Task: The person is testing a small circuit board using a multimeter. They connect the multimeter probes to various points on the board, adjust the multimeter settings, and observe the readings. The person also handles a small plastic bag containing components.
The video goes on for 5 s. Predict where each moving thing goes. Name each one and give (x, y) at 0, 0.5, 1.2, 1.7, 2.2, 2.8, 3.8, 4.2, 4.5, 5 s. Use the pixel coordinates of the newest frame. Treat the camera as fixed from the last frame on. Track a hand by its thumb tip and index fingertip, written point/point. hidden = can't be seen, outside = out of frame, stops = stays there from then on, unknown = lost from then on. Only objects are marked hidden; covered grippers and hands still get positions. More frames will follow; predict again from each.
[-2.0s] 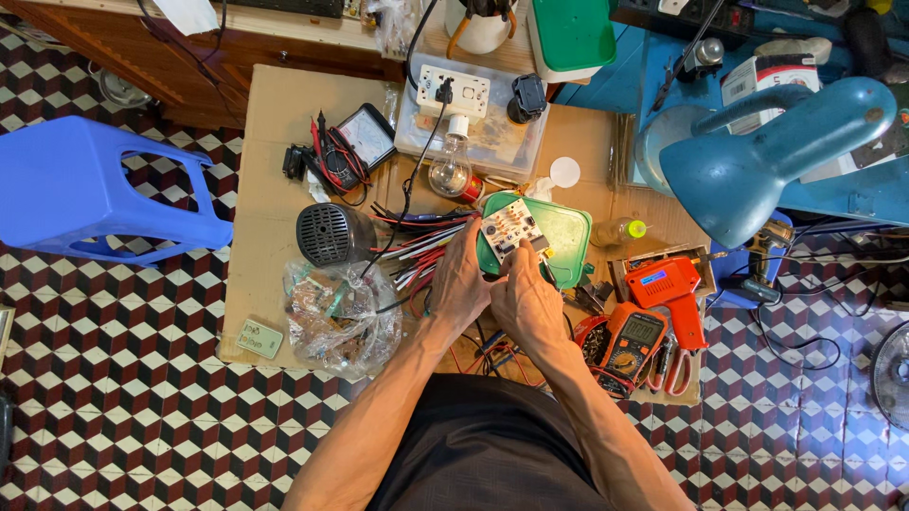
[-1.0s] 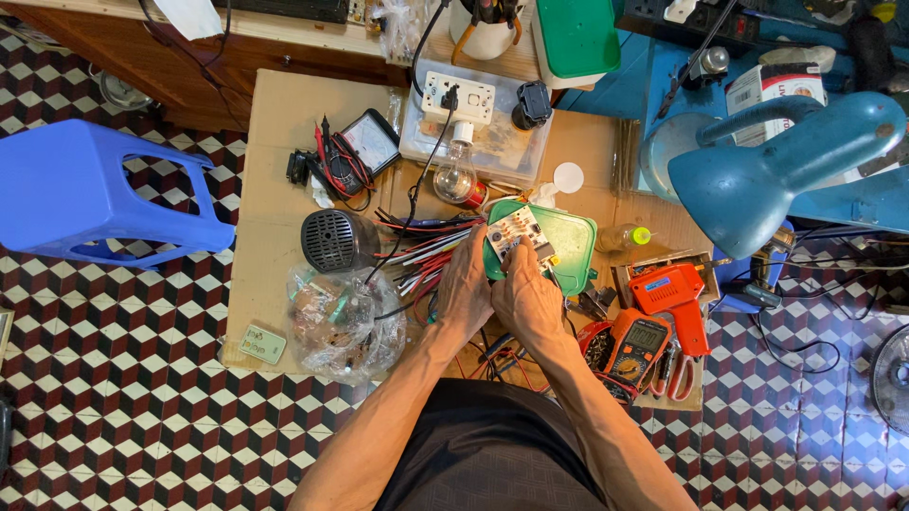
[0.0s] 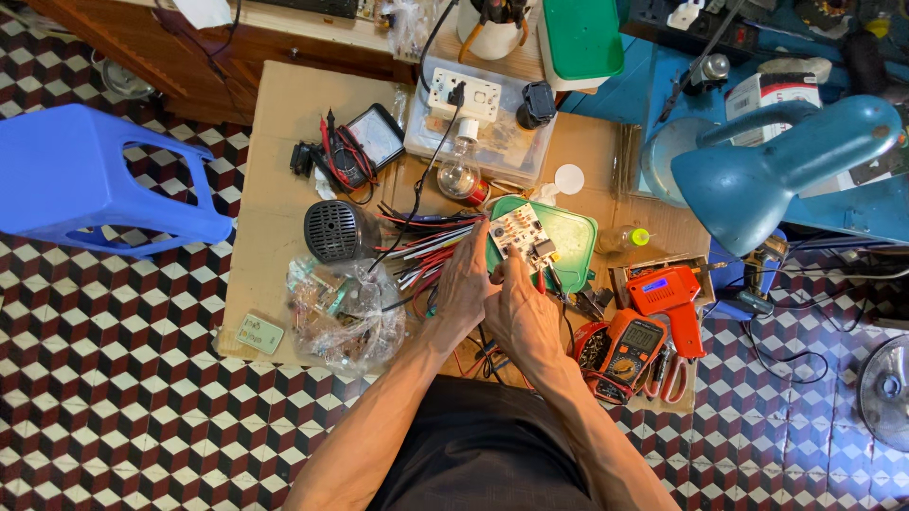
small pale green labeled box: (259, 334) (259, 334) (249, 354) (214, 384) (250, 332) (267, 322) stops
left hand: (497, 277)/(482, 216) (273, 359)/(266, 363) (248, 357)/(254, 359) (211, 391)/(218, 391) (252, 332)/(238, 326) (514, 296)/(483, 238) (530, 293)/(496, 216) stops
right hand: (497, 292)/(503, 271) (398, 369)/(386, 336) (398, 393)/(386, 363) (386, 398)/(379, 366) (417, 376)/(417, 349) (509, 337)/(513, 312) stops

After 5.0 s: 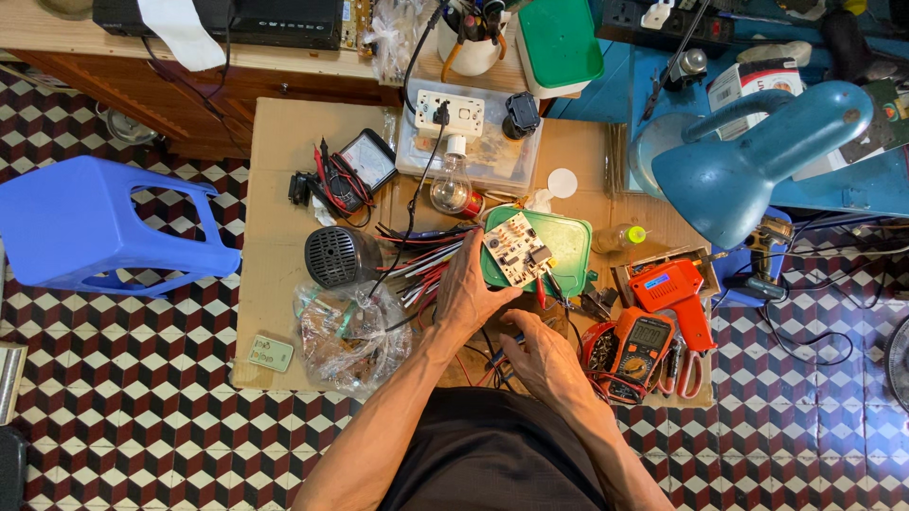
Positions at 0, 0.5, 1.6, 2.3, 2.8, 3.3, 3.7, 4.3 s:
left hand: (519, 293)/(477, 226) (517, 294)/(477, 229) (515, 291)/(477, 229) (500, 290)/(480, 226) stops
right hand: (502, 339)/(506, 317) (501, 342)/(506, 318) (531, 315)/(534, 295) (505, 283)/(511, 262) (505, 278)/(512, 257) stops

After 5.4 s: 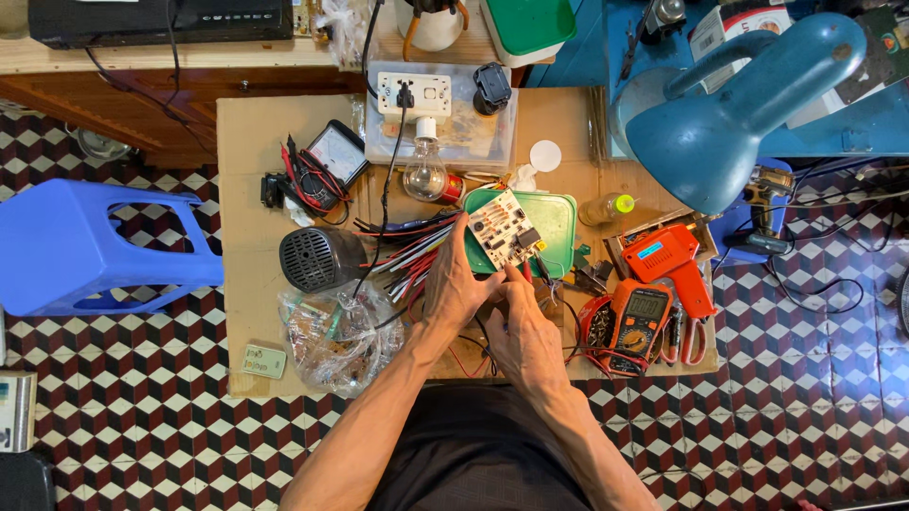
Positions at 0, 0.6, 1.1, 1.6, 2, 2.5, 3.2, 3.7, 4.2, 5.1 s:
left hand: (505, 275)/(460, 212) (494, 277)/(457, 214) (510, 273)/(459, 214) (488, 272)/(457, 213) (475, 278)/(456, 210) (476, 278)/(458, 210) (479, 274)/(454, 210) (475, 276)/(455, 211) (476, 283)/(456, 212) (484, 275)/(454, 210)
right hand: (497, 314)/(503, 295) (483, 300)/(485, 283) (482, 297)/(486, 287) (484, 277)/(488, 269) (476, 271)/(489, 259) (478, 272)/(490, 227) (487, 266)/(492, 243) (481, 272)/(496, 247) stops

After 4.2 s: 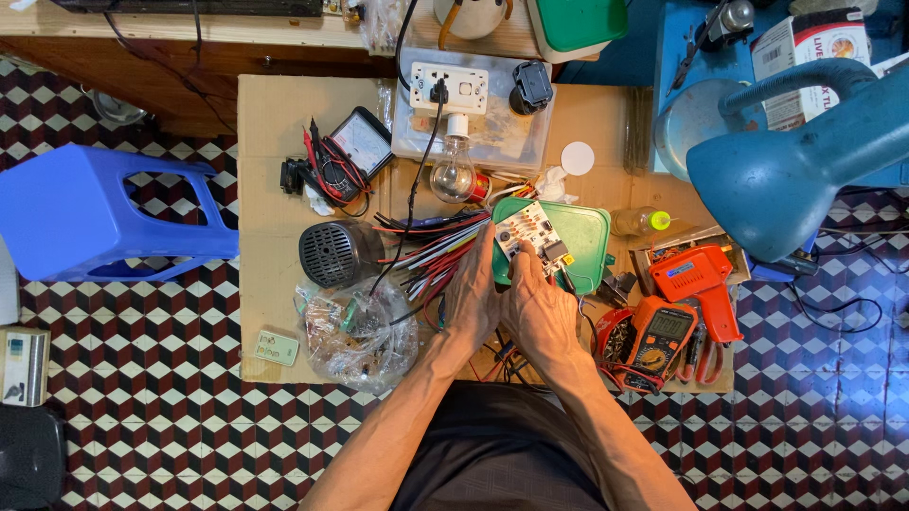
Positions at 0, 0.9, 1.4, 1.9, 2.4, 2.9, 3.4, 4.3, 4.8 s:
left hand: (500, 296)/(487, 226) (509, 289)/(484, 222) (523, 289)/(483, 220) (520, 291)/(485, 220) (508, 290)/(486, 223) stops

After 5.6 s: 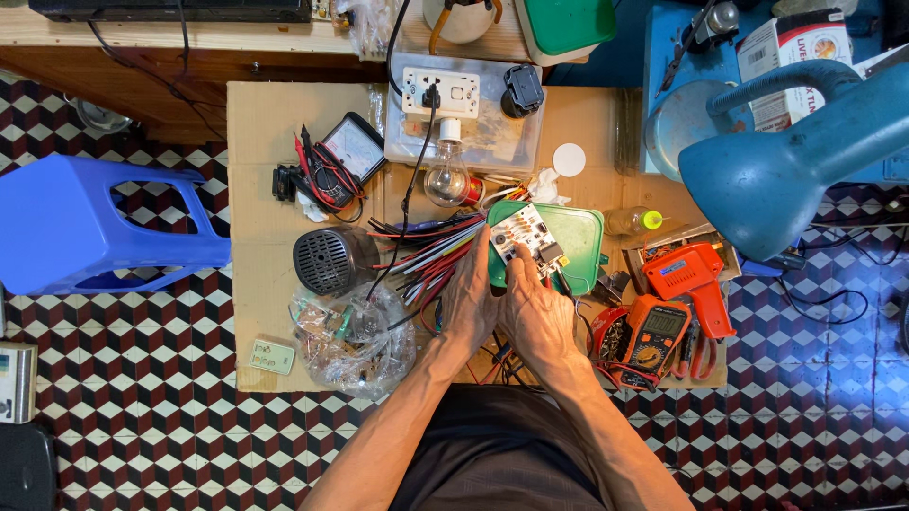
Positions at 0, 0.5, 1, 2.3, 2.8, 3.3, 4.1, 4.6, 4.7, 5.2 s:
left hand: (500, 292)/(479, 224) (501, 292)/(480, 224) (503, 291)/(480, 224) (494, 286)/(466, 243) (418, 362)/(417, 368) (427, 394)/(425, 390) (477, 422)/(476, 412) (360, 198)/(360, 185) (365, 150)/(359, 132) (409, 125)/(414, 74)
right hand: (502, 299)/(518, 266) (504, 295)/(520, 268) (504, 295)/(520, 268) (521, 358)/(526, 345) (534, 405)/(542, 407) (559, 451)/(566, 447) (575, 449)/(573, 442) (483, 217)/(480, 208) (464, 155)/(466, 146) (428, 120)/(426, 95)

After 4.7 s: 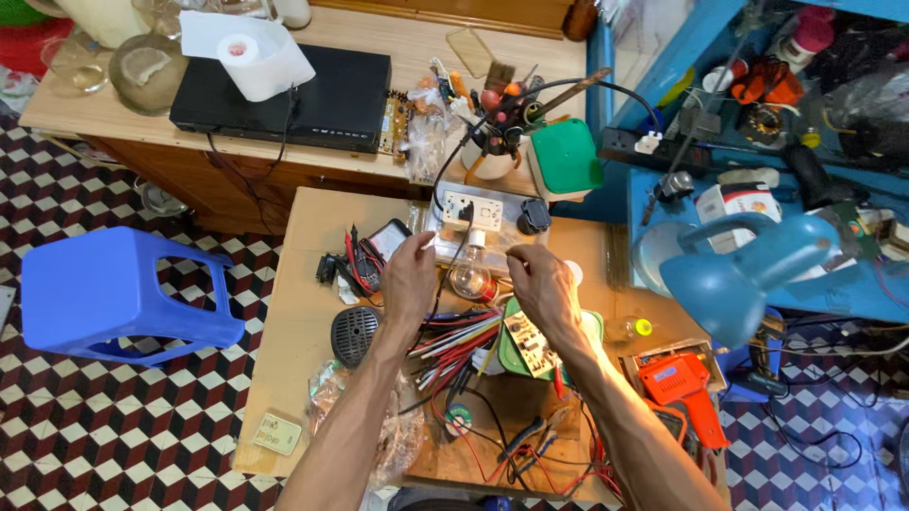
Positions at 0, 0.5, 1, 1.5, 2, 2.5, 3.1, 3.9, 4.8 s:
small circuit board: (530, 342) (530, 342) (530, 342) (530, 342) (530, 342) (530, 342) (530, 342) (530, 342) (554, 341)
black power plug with cord: (466, 213) (473, 226) (473, 227) (473, 223) (441, 265) (441, 290) stops
left hand: (433, 248)/(428, 236) (459, 237)/(468, 202) (462, 236)/(469, 208) (457, 237)/(465, 211) (408, 248)/(403, 237) (415, 302)/(407, 284) (526, 439)/(528, 441) (495, 407)/(499, 409) (492, 395)/(494, 394)
right hand: (511, 258)/(511, 253) (475, 234)/(475, 217) (477, 229)/(481, 222) (471, 226)/(481, 216) (439, 271)/(448, 259) (577, 340)/(570, 326) (640, 483)/(646, 451) (563, 421)/(576, 412) (597, 386)/(577, 374)

